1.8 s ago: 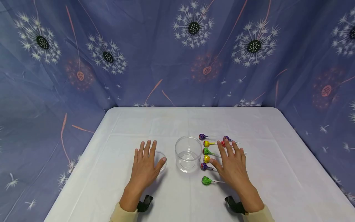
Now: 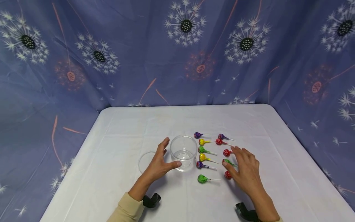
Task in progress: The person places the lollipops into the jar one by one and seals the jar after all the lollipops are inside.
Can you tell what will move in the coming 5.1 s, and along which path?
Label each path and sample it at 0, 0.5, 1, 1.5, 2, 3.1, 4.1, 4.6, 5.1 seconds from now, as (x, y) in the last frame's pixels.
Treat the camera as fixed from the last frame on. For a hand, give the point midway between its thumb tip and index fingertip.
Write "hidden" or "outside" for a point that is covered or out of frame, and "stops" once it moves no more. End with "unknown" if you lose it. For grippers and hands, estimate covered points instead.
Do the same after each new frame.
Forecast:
red lollipop: (228, 175) (228, 175) (228, 175) (228, 175) (230, 174) (228, 177) (196, 147) (182, 147) (181, 151)
right hand: (231, 157) (241, 162) (243, 177) (242, 179) (244, 179) (242, 177) (209, 141) (189, 141) (182, 145)

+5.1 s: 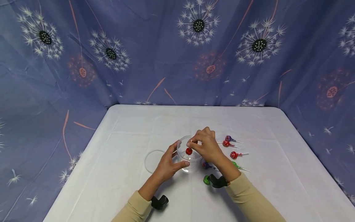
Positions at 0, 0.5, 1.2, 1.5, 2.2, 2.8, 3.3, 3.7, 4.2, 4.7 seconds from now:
red lollipop: (189, 151) (189, 152) (194, 160) stops
right hand: (191, 145) (189, 147) (200, 143) (223, 147) (248, 163) (248, 168) (248, 169) (248, 170) (248, 170) (250, 164)

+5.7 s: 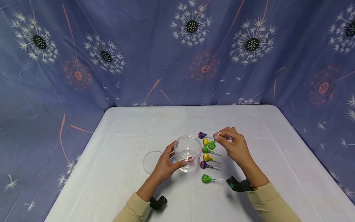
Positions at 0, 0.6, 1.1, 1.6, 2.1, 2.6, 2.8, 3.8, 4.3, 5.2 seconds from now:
green lollipop: (212, 146) (194, 144) (187, 149) (185, 151) (183, 158) stops
right hand: (218, 137) (196, 136) (188, 144) (186, 146) (190, 143) (215, 137) (221, 137) (243, 149) (244, 151) (243, 154)

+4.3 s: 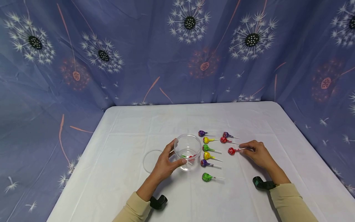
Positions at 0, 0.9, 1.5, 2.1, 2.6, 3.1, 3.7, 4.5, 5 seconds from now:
red lollipop: (232, 151) (232, 151) (232, 148) (224, 140) (207, 136) (187, 142) (185, 149) (188, 154) (188, 154)
right hand: (245, 149) (244, 152) (245, 148) (237, 137) (220, 132) (197, 137) (188, 145) (203, 134) (223, 131)

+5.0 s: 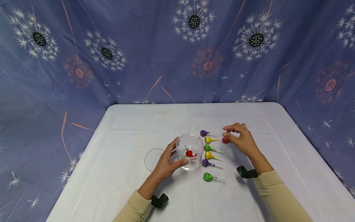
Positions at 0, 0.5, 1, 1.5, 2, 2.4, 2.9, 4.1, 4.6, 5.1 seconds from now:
red lollipop: (225, 140) (225, 140) (225, 140) (226, 140) (226, 140) (224, 137) (212, 132) (189, 149) (190, 153) (190, 153)
right hand: (226, 131) (236, 135) (238, 141) (238, 143) (237, 144) (235, 140) (224, 135) (194, 145) (194, 140) (221, 126)

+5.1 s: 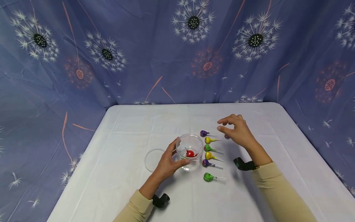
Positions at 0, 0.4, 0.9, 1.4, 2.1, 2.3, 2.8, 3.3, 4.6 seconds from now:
purple lollipop: (227, 136) (227, 136) (227, 136) (228, 135) (228, 135) (228, 136) (222, 132) (208, 130) (187, 152)
right hand: (221, 126) (235, 128) (240, 134) (240, 137) (241, 138) (241, 137) (235, 132) (222, 129) (188, 145)

